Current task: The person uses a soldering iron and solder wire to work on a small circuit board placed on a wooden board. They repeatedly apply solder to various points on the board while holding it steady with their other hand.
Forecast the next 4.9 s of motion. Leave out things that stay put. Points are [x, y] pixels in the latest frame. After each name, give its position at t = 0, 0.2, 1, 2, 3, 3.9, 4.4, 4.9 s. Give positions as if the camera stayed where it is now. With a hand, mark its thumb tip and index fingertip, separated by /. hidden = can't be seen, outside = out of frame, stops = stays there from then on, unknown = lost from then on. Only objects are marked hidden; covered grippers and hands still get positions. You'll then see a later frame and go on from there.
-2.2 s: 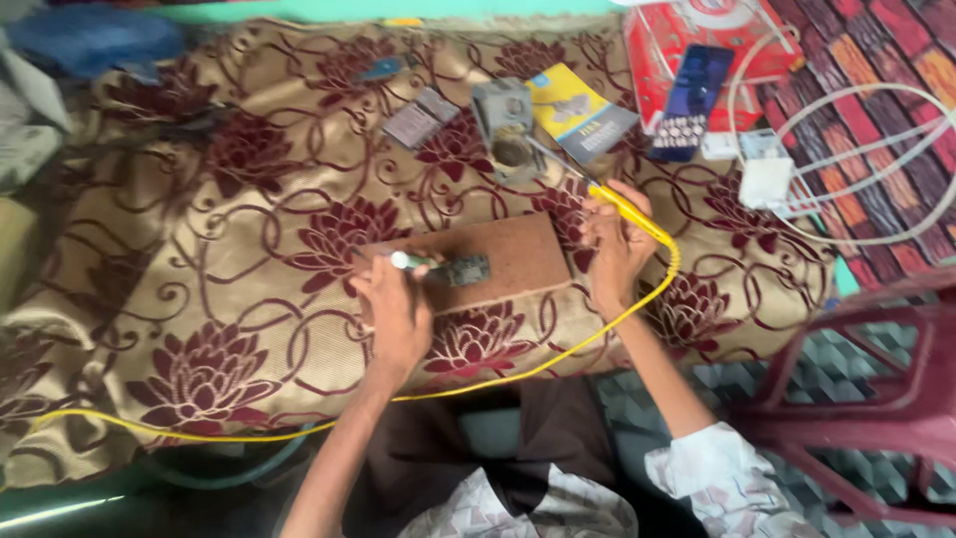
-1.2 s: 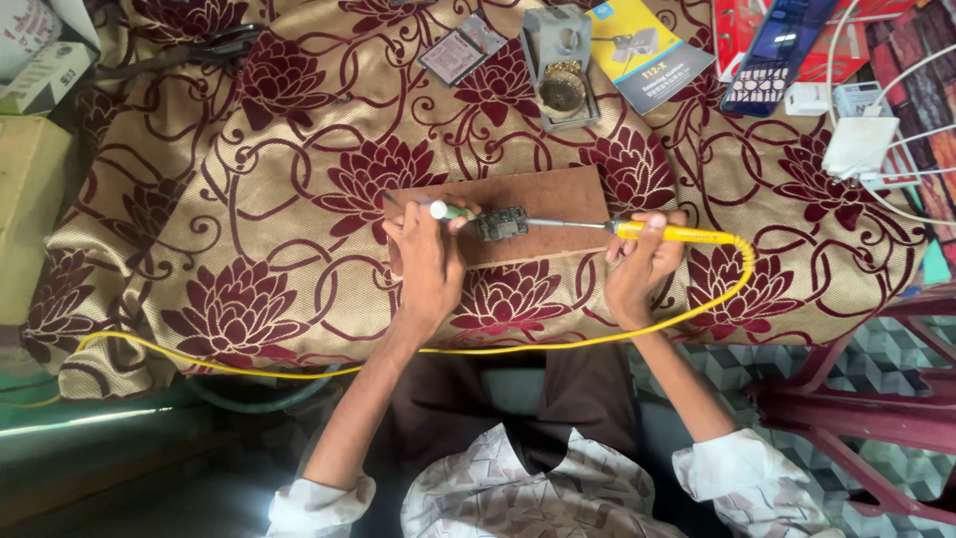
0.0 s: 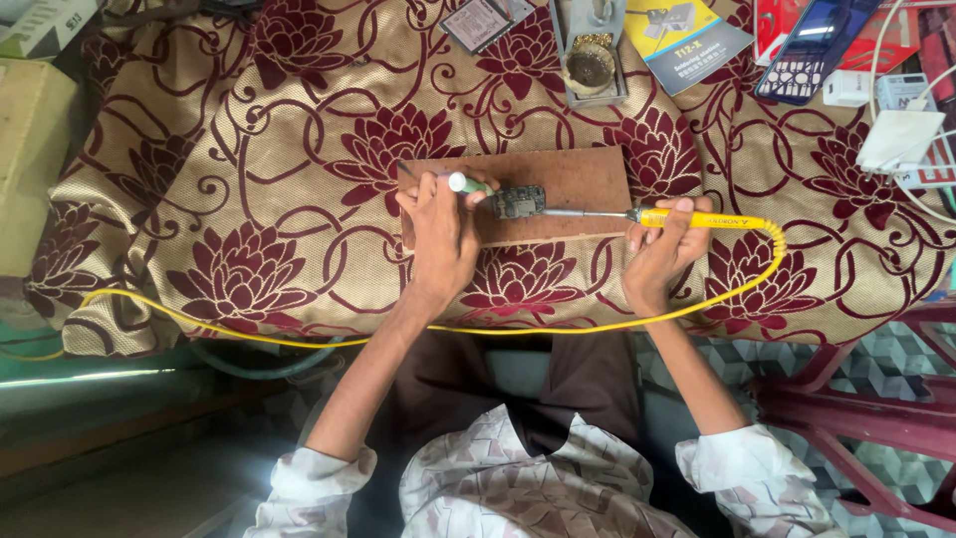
yellow soldering iron: [654, 217] [653, 217] [641, 223] [664, 105] [638, 215] [641, 226] [633, 217] [579, 107]
left hand: [464, 212]/[473, 188] [463, 211]/[471, 187] [462, 217]/[463, 193] [468, 216]/[474, 195] [465, 218]/[471, 193] [473, 217]/[479, 195] [475, 207]/[494, 188] [477, 210]/[491, 185]
right hand: [689, 199]/[666, 212] [689, 201]/[664, 212] [662, 204]/[652, 217] [656, 106]/[663, 99] [673, 205]/[647, 210] [675, 213]/[653, 218] [651, 199]/[645, 206] [554, 106]/[581, 116]

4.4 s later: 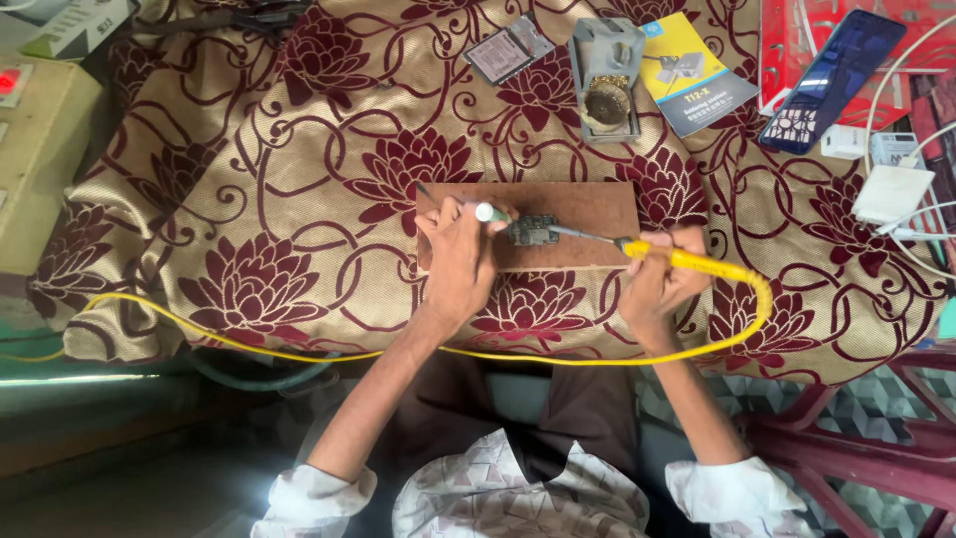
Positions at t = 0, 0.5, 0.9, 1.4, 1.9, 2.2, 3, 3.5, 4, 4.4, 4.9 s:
yellow soldering iron: [639, 250] [597, 143] [685, 304] [687, 182] [649, 152] [669, 166] [624, 244] [621, 227] [605, 173] [628, 182] [616, 194]
green screwdriver with white cap: [493, 214] [496, 209] [491, 205] [469, 200] [468, 199] [468, 199] [465, 201] [469, 201] stops
left hand: [487, 231]/[507, 214] [488, 234]/[504, 210] [478, 237]/[483, 212] [470, 227]/[481, 205] [471, 238]/[477, 202] [468, 235]/[476, 197] [468, 226]/[474, 199] [470, 236]/[477, 200] stops
right hand: [658, 234]/[651, 240] [574, 140]/[598, 152] [688, 312]/[697, 297] [687, 177]/[690, 157] [641, 148]/[643, 125] [679, 163]/[673, 147] [655, 235]/[631, 235] [637, 211]/[623, 223] [608, 149]/[606, 175] [643, 155]/[628, 179] [632, 168]/[621, 185]

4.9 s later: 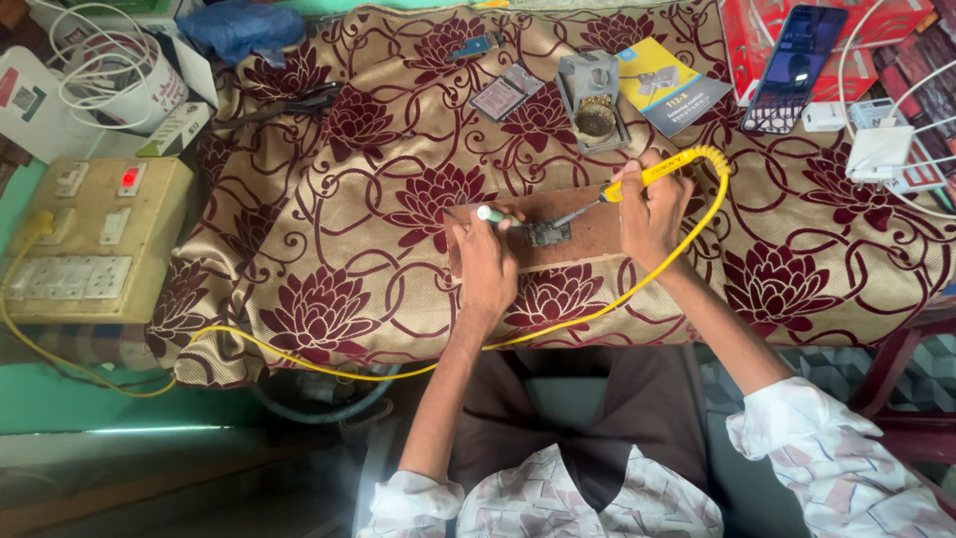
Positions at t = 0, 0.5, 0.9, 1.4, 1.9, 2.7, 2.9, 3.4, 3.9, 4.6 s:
yellow soldering iron: [620, 190] [620, 187] [593, 170] [642, 178] [648, 148] [650, 213] [645, 205] [633, 199] [595, 166] [597, 170]
left hand: [497, 243]/[502, 214] [497, 243]/[497, 212] [498, 246]/[498, 211] [501, 255]/[480, 204] [494, 249]/[493, 217] [494, 252]/[502, 217] [497, 248]/[500, 213] [500, 246]/[501, 213] [497, 245]/[504, 215] [491, 257]/[498, 220]
right hand: [629, 164]/[623, 182] [627, 165]/[618, 181] [583, 150]/[596, 170] [656, 166]/[651, 175] [644, 139]/[645, 131] [679, 188]/[658, 203] [668, 182]/[649, 199] [649, 176]/[640, 200] [586, 146]/[602, 163] [567, 169]/[584, 183]

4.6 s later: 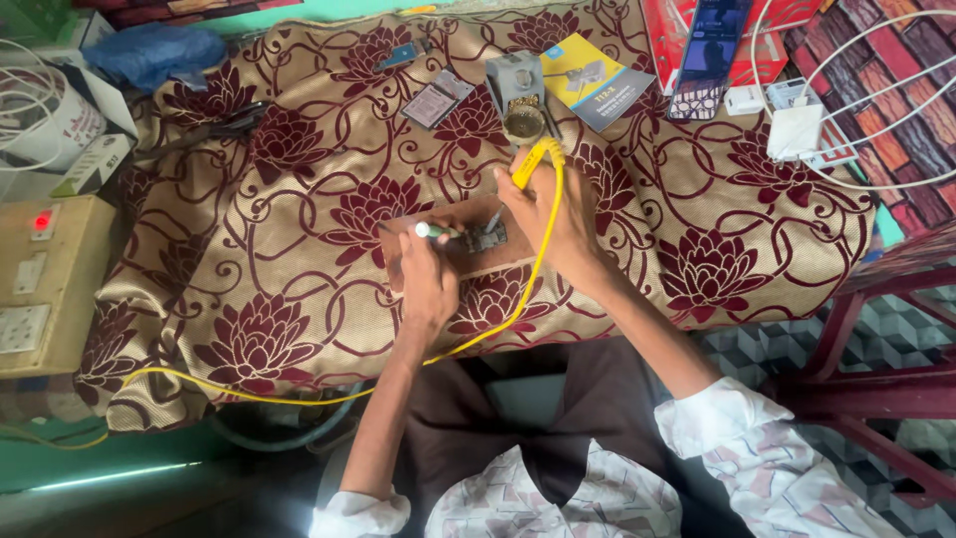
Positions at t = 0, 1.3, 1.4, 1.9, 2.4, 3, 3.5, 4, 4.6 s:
yellow soldering iron: [526, 172] [540, 205] [541, 207] [587, 231] [602, 268] [596, 298] [609, 279] [590, 283] [586, 293]
green screwdriver with white cap: [432, 230] [435, 235] [433, 237] [426, 241] [425, 240] [447, 250] [425, 250] [421, 245] [441, 253]
left hand: [439, 265]/[441, 229] [442, 260]/[444, 232] [443, 262]/[441, 233] [433, 250]/[441, 239] [431, 255]/[434, 238] [448, 260]/[458, 244] [435, 252]/[438, 243] [436, 247]/[433, 238] [445, 253]/[453, 247]
right hand: [496, 174]/[516, 186] [536, 181]/[547, 208] [538, 190]/[549, 214] [618, 213]/[600, 223] [626, 254]/[608, 263] [621, 289]/[602, 291] [636, 270]/[613, 269] [609, 277]/[592, 280] [601, 291]/[592, 288]

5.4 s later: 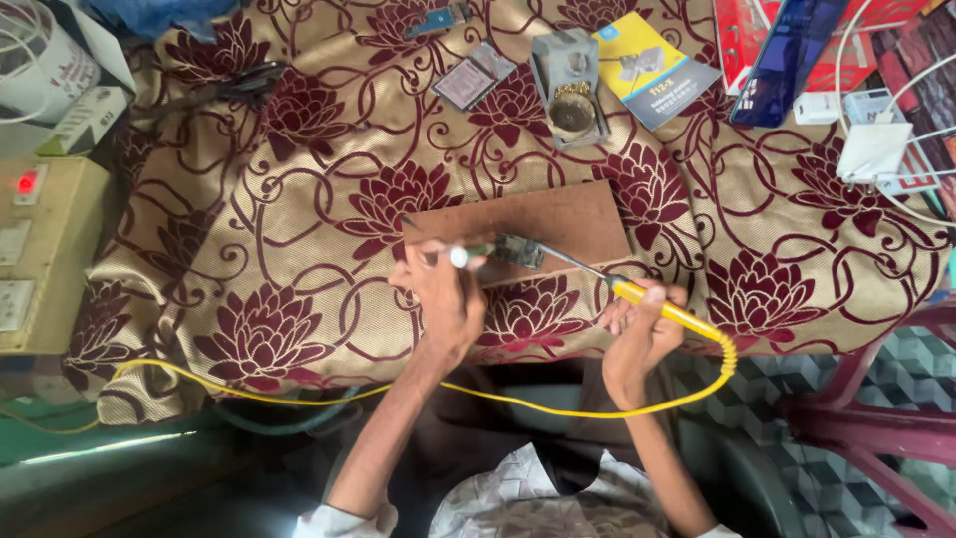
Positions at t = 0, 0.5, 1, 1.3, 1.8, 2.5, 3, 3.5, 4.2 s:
yellow soldering iron: [629, 291] [613, 281] [671, 254] [647, 243] [649, 254] [642, 248] [635, 246] [636, 250] [647, 251]
green screwdriver with white cap: [469, 254] [474, 247] [458, 238] [453, 245] [458, 239] [455, 240] [453, 239] stops
left hand: [467, 270]/[474, 247] [470, 272]/[482, 252] [461, 261]/[472, 238] [464, 248]/[470, 237] [464, 265]/[471, 236] [463, 257]/[468, 236] [462, 252]/[468, 235] [453, 252]/[454, 227] [457, 248]/[461, 231]
right hand: [656, 287]/[638, 290] [637, 282]/[620, 280] [721, 242]/[676, 247] [691, 225]/[652, 236] [692, 235]/[657, 248] [678, 227]/[648, 239] [665, 231]/[641, 244] [665, 231]/[645, 246] [698, 233]/[661, 248]

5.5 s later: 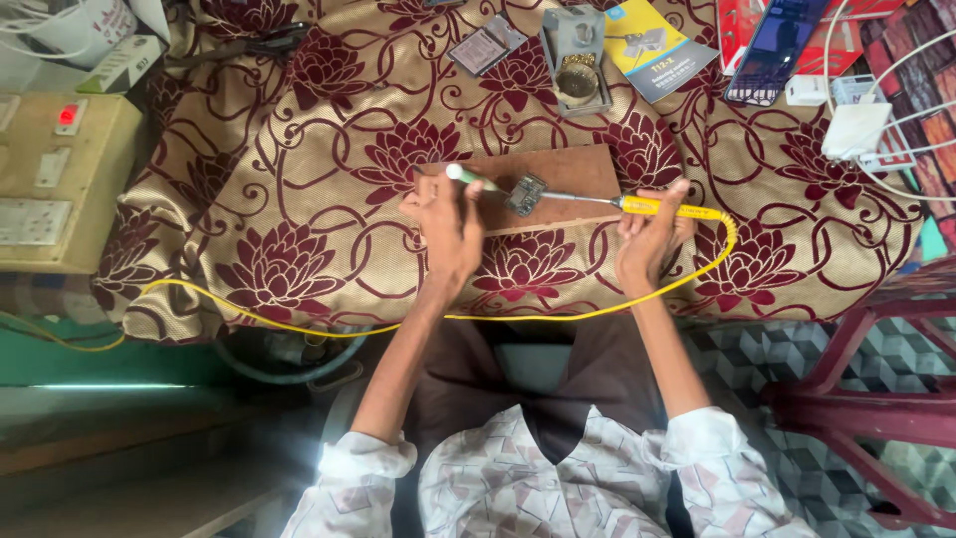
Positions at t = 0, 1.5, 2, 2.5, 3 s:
green screwdriver with white cap: [465, 176] [460, 178] [463, 186] [474, 201] [468, 199]
left hand: [469, 185]/[469, 179] [466, 202]/[465, 183] [465, 208]/[469, 192] [472, 214]/[485, 201] [469, 214]/[479, 200]
right hand: [687, 184]/[641, 196] [707, 199]/[659, 204] [697, 195]/[653, 204] [690, 200]/[645, 204] [648, 195]/[641, 218]

